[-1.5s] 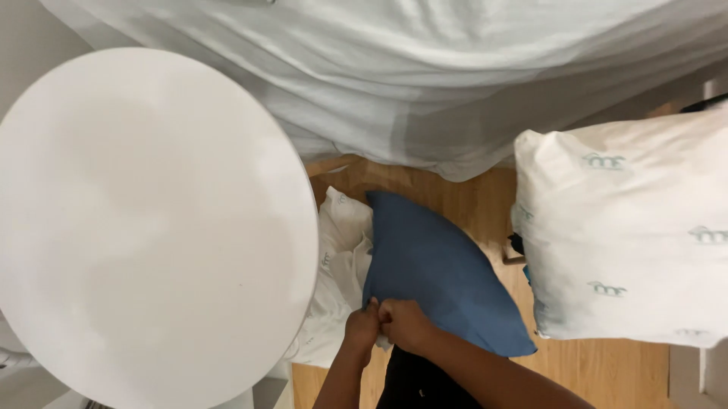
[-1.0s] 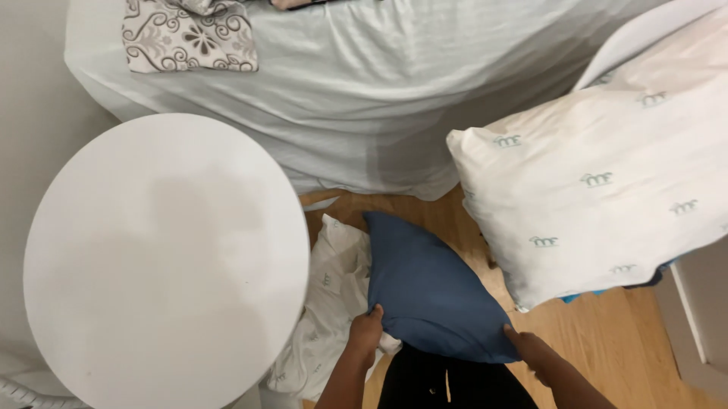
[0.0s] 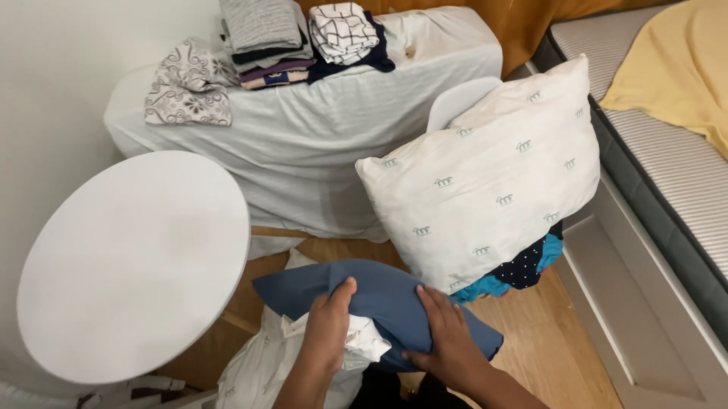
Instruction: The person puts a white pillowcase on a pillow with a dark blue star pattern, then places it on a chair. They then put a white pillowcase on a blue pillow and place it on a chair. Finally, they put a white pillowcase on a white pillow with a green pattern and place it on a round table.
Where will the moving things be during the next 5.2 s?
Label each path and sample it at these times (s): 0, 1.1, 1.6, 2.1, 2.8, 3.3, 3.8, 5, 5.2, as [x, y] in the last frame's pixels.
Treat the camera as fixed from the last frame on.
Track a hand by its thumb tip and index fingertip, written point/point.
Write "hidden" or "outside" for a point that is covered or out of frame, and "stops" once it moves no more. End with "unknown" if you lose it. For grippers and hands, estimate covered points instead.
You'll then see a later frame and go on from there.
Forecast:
blue pillow: [387, 307] [485, 280] [469, 197] [563, 139] [531, 126] [500, 138] [500, 142] [538, 146] [538, 146]
white pillowcase: [350, 347] [444, 352] [440, 261] [566, 171] [536, 128] [493, 195] [463, 204] [513, 195] [501, 205]
left hand: [348, 282]/[360, 297] [410, 227]/[430, 245] [430, 145]/[426, 209] [590, 57]/[574, 125] [630, 50]/[596, 66] [476, 177]/[463, 177] [407, 188]/[397, 187] [473, 194]/[458, 166] [467, 199]/[455, 170]
right hand: [409, 361]/[419, 286] [495, 330]/[514, 235] [519, 236]/[508, 189] [626, 181]/[608, 153] [629, 93]/[653, 69] [542, 165]/[543, 129] [554, 155]/[564, 129] [526, 165]/[519, 142] [509, 184]/[505, 156]

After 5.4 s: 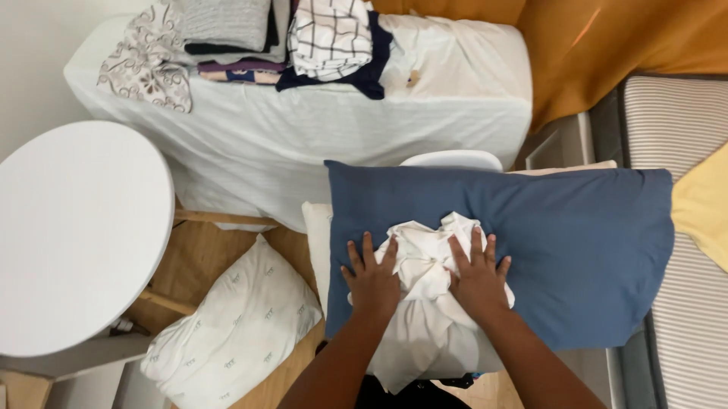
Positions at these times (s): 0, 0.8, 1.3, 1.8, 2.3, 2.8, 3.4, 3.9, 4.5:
white pillowcase: [427, 301] [434, 293] [415, 311] [291, 392] outside outside outside outside outside
left hand: [396, 277]/[394, 239] [398, 285]/[397, 248] [363, 297]/[360, 292] [258, 383]/[261, 378] outside outside outside outside outside
right hand: [447, 272]/[452, 238] [460, 267]/[459, 231] [442, 284]/[442, 269] [295, 384]/[290, 367] outside outside [171, 382]/[173, 374] [174, 373]/[172, 365] [199, 361]/[201, 354]

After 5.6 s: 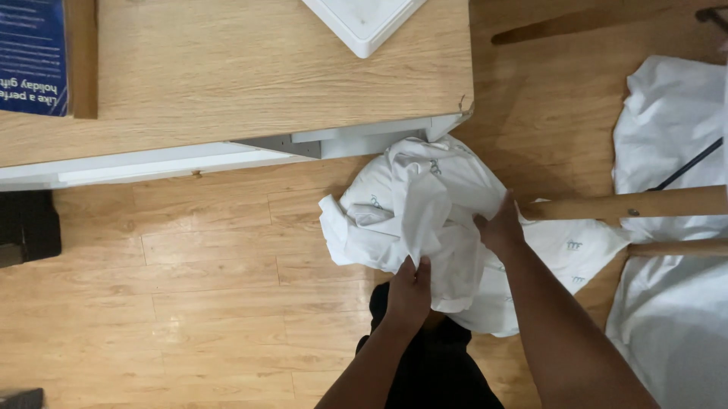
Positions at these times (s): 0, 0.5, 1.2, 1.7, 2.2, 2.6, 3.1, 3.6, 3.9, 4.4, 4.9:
white pillowcase: [404, 227] [376, 270] outside outside hidden hidden hidden hidden outside outside outside
white pillow with green pattern: [500, 244] [495, 281] [607, 386] outside hidden hidden hidden hidden hidden hidden hidden
left hand: [426, 259]/[423, 264] [426, 282]/[424, 290] outside/[573, 374] outside unknown
right hand: [474, 217]/[506, 189] [437, 297]/[444, 293] [537, 408]/[533, 407] outside unknown

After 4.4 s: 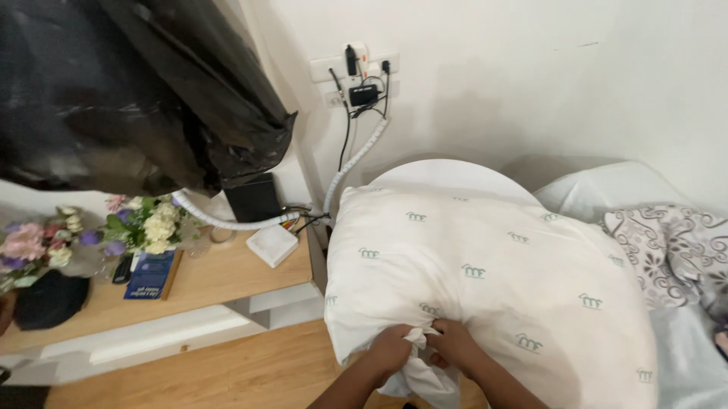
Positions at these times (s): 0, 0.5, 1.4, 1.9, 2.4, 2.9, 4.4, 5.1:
white pillowcase: [421, 373] [386, 360] outside [257, 387] [252, 391] [264, 381] [233, 386] [239, 384]
white pillow with green pattern: [489, 290] [487, 290] [471, 278] stops
left hand: [410, 345]/[423, 339] [338, 336]/[344, 317] [244, 391]/[258, 367] outside/[130, 400] outside/[139, 404] [149, 408]/[137, 397] outside outside/[86, 403]
right hand: [426, 336]/[424, 339] [430, 317]/[430, 316] [310, 375]/[312, 319] [363, 292]/[361, 291] [352, 335]/[343, 340] [358, 314]/[345, 315] [368, 318]/[353, 306] [370, 314]/[357, 291]

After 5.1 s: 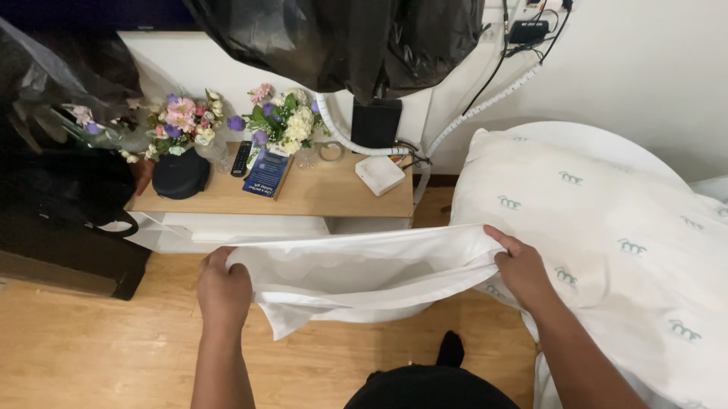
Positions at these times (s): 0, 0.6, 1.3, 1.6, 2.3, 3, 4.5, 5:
white pillowcase: [364, 276] [410, 248] [380, 243] [349, 256] [385, 255] [437, 249] [383, 271] [406, 231]
white pillow with green pattern: [603, 256] [603, 256] [603, 256] [566, 241] [576, 222] [591, 195] [564, 143] [568, 191]
left hand: [239, 268]/[239, 247] [325, 237]/[320, 210] [304, 230]/[275, 202] [279, 245]/[242, 225] [359, 229]/[340, 206] [440, 215]/[428, 184] [396, 238]/[393, 200] [410, 201]/[408, 153]
right hand: [498, 256]/[486, 231] [511, 230]/[499, 209] [525, 165]/[523, 154] [490, 185]/[521, 153] [587, 159]/[604, 140] [648, 144]/[672, 109] [612, 118]/[660, 107] [480, 247]/[504, 221]

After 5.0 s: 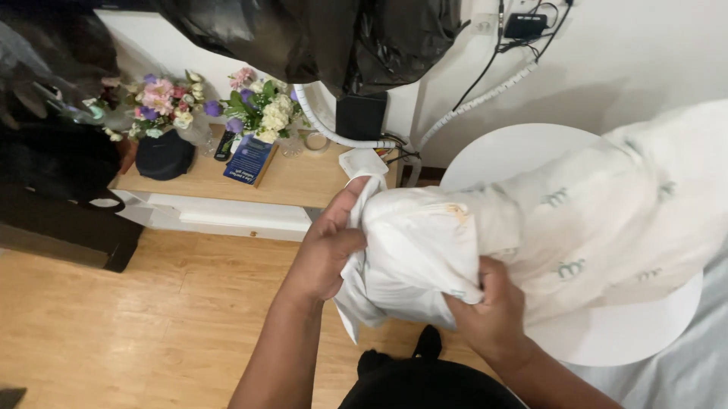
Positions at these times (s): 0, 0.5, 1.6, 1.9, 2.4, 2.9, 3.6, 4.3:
white pillowcase: [362, 273] [366, 249] [350, 288] [352, 293] [351, 286] [378, 256] outside [576, 203]
white pillow with green pattern: [546, 227] [564, 224] [540, 236] [530, 237] [542, 257] [636, 290] outside [607, 340]
left hand: [366, 242]/[371, 184] [416, 266]/[422, 205] [452, 256]/[423, 238] [437, 276]/[422, 254] [429, 265]/[412, 239] [499, 273]/[506, 240] outside [484, 297]/[497, 289]
right hand: [445, 288]/[471, 263] [425, 308]/[434, 271] [415, 301]/[419, 294] [498, 217]/[466, 178] [517, 245]/[529, 233] [643, 301]/[686, 318] outside [508, 394]/[520, 398]

